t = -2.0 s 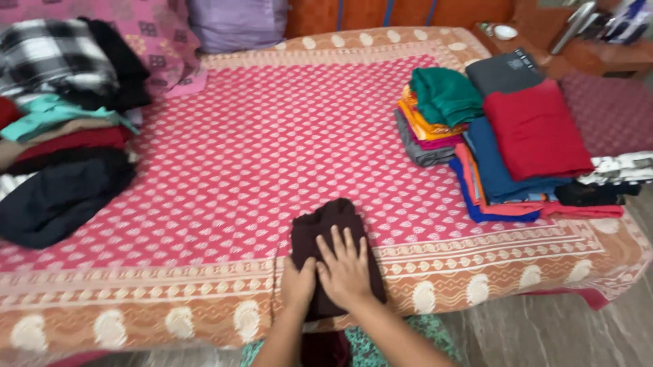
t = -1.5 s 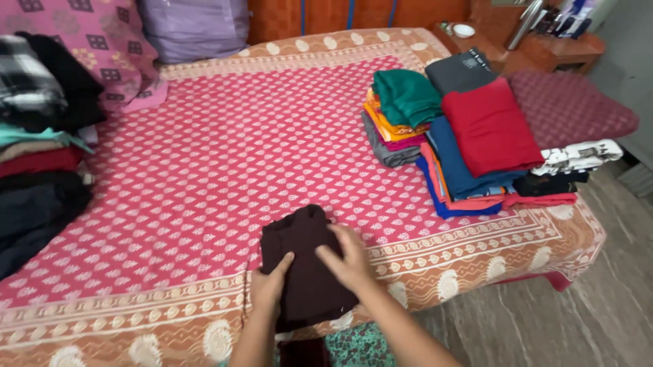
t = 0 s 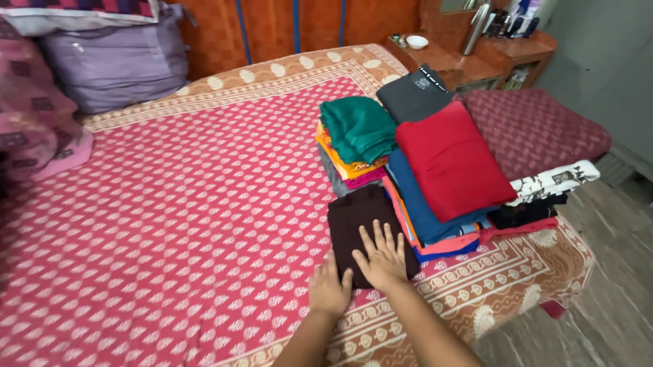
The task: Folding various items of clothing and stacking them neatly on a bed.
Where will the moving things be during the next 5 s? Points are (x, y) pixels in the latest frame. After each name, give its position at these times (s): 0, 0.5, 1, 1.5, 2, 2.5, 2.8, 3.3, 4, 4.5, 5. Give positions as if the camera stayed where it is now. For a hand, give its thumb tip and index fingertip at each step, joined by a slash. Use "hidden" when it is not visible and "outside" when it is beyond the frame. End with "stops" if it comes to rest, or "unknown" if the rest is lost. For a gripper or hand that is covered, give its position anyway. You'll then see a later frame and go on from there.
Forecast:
left hand: (346, 268)/(324, 251) (288, 327)/(283, 301) (180, 349)/(159, 327) (178, 342)/(155, 321) (171, 350)/(150, 329) (166, 343)/(147, 330) (155, 336)/(140, 333) outside (102, 354)/(82, 358) outside outside/(144, 356)
right hand: (354, 254)/(361, 227) (329, 291)/(350, 261) (240, 319)/(251, 285) (229, 317)/(243, 284) (238, 322)/(250, 287) (239, 320)/(251, 285) (238, 317)/(250, 284) (244, 311)/(257, 280) (247, 315)/(261, 284) (273, 321)/(270, 311) (274, 363)/(286, 332)

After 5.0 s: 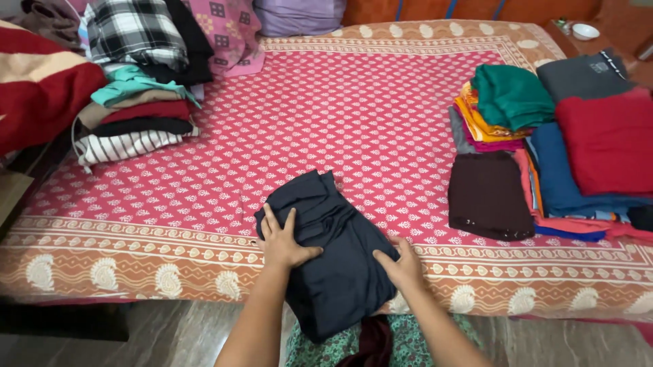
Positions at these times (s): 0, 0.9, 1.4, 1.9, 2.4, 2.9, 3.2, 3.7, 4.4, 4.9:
navy blue shorts: (329, 255) (357, 238) (354, 245) (332, 244) (327, 247) (374, 232) (342, 231) (341, 235) (331, 238) (319, 218)
left hand: (320, 253)/(292, 209) (267, 211)/(267, 214) (269, 217)/(248, 222) (271, 249)/(272, 240) (267, 253)/(270, 247) (316, 258)/(316, 231) (307, 217)/(329, 226) (326, 231)/(326, 234) (309, 238)/(318, 241) (307, 238)/(319, 238)
right hand: (375, 255)/(387, 238) (438, 225)/(441, 219) (444, 262)/(466, 229) (376, 241)/(379, 210) (385, 257)/(394, 253) (412, 215)/(415, 196) (315, 248)/(323, 227) (327, 238)/(340, 215) (357, 228)/(350, 236) (340, 233)/(333, 231)

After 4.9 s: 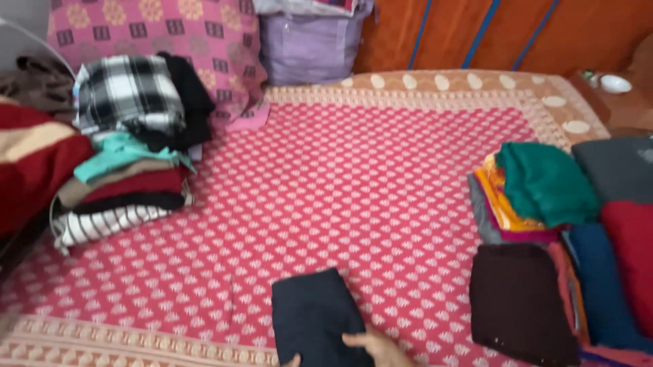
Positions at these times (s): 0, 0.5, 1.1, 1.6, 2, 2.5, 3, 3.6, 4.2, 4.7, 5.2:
navy blue shorts: (318, 321) (329, 298) (312, 303) (240, 265) (212, 245) (215, 233) (234, 248) (287, 241) (279, 275) hidden hidden
black and white plaid shirt: (128, 94) (128, 94) (128, 94) (128, 94) (128, 94) (138, 91) (173, 96) (368, 146) (285, 208) (254, 189) (254, 189)
black pants: (192, 104) (192, 104) (192, 104) (192, 104) (192, 104) (192, 104) (192, 104) (192, 104) (192, 104) (192, 104) (174, 95)
left hand: (305, 331)/(320, 326) (309, 304)/(323, 303) (286, 304)/(305, 306) (207, 266)/(220, 267) (178, 244)/(189, 243) (171, 234)/(185, 228) (192, 243)/(209, 242) (260, 227)/(271, 233) (200, 194)/(187, 191) (164, 167)/(131, 142) (167, 169)/(137, 146)
right hand: (342, 336)/(335, 327) (358, 324)/(345, 324) (343, 294)/(329, 302) (250, 268)/(250, 253) (208, 151)/(213, 154) (172, 102)/(179, 109) (211, 127)/(213, 126) (406, 192)/(406, 178) (331, 226)/(327, 224) (160, 129)/(173, 108) (149, 120)/(158, 89)

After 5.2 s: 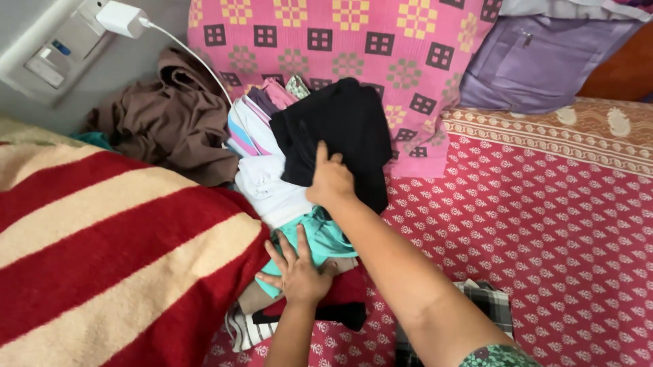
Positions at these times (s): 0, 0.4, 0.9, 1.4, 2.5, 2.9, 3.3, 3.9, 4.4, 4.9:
black pants: (337, 141) (392, 182) outside outside outside outside outside outside outside outside
left hand: (335, 267)/(297, 225) (336, 273)/(293, 228) outside/(485, 348) outside outside outside outside outside outside outside
right hand: (314, 190)/(326, 140) (400, 198)/(404, 168) outside/(531, 361) outside outside outside/(616, 356) outside outside outside outside

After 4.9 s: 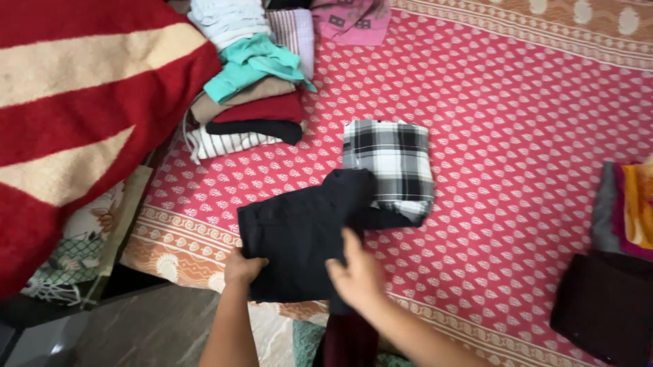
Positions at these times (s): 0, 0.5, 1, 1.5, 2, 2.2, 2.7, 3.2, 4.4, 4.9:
navy blue shorts: (386, 219) (386, 219) (386, 219) (386, 219) (386, 219) (386, 219) (386, 219) (383, 228) (413, 99) (413, 99)
black and white plaid shirt: (390, 168) (390, 168) (390, 168) (390, 168) (390, 168) (390, 168) (390, 168) (398, 160) (443, 67) (443, 67)
black pants: (304, 243) (293, 242) (291, 245) (312, 227) (304, 184) (343, 163) (525, 74) (542, 104) stops
clothes stack with turquoise top: (253, 94) (253, 94) (253, 94) (253, 94) (253, 94) (253, 94) (253, 94) (253, 94) (270, 96) (269, 109)
left hand: (267, 262)/(243, 250) (263, 245)/(258, 254) (268, 260)/(263, 255) (280, 240)/(284, 231) (228, 197)/(233, 183) (300, 151)/(296, 139) (404, 108)/(394, 104) (372, 166)/(358, 167) (225, 107)/(200, 138) (222, 108)/(235, 120)
right hand: (331, 261)/(347, 228) (262, 280)/(257, 260) (270, 283)/(283, 228) (369, 264)/(362, 248) (374, 221)/(391, 208) (390, 196)/(402, 195) (548, 99)/(544, 93) (410, 183)/(431, 180) (286, 68)/(331, 51) (306, 85)/(310, 82)

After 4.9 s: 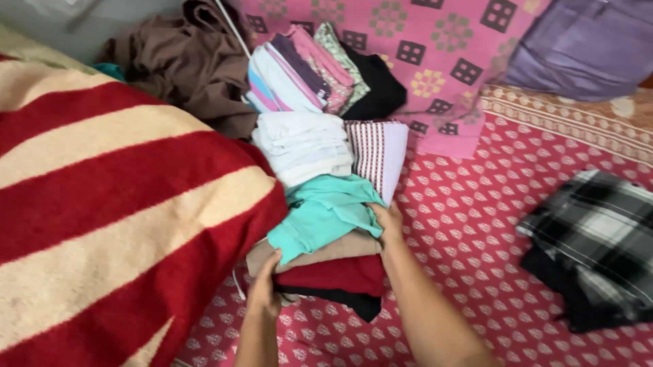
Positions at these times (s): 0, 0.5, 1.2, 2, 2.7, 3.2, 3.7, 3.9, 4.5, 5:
clothes stack with turquoise top: (329, 236) (481, 248) (644, 267) (631, 261) stops
bundle of white and pastel clothes: (311, 100) (311, 100) (311, 100) (306, 91) (311, 103) (400, 191) outside outside outside outside
light blue fringed cloth: hidden (286, 199) (286, 199) hidden hidden (306, 183) (330, 194) (330, 194) (330, 194) (317, 186)
white charging cable: (235, 29) (235, 29) (235, 29) (235, 29) (235, 29) (298, 83) (405, 168) (405, 168) (405, 168) (387, 123)
left hand: (278, 251)/(287, 254) (430, 269)/(434, 267) (500, 262)/(483, 252) (325, 163)/(290, 109) (323, 178)/(290, 119) (372, 262)/(379, 204) outside outside (367, 187)/(368, 188) (386, 154)/(384, 154)
right hand: (371, 204)/(375, 198) (561, 245)/(559, 235) outside (349, 103)/(360, 72) (313, 105)/(337, 97) (420, 215)/(425, 213) unknown

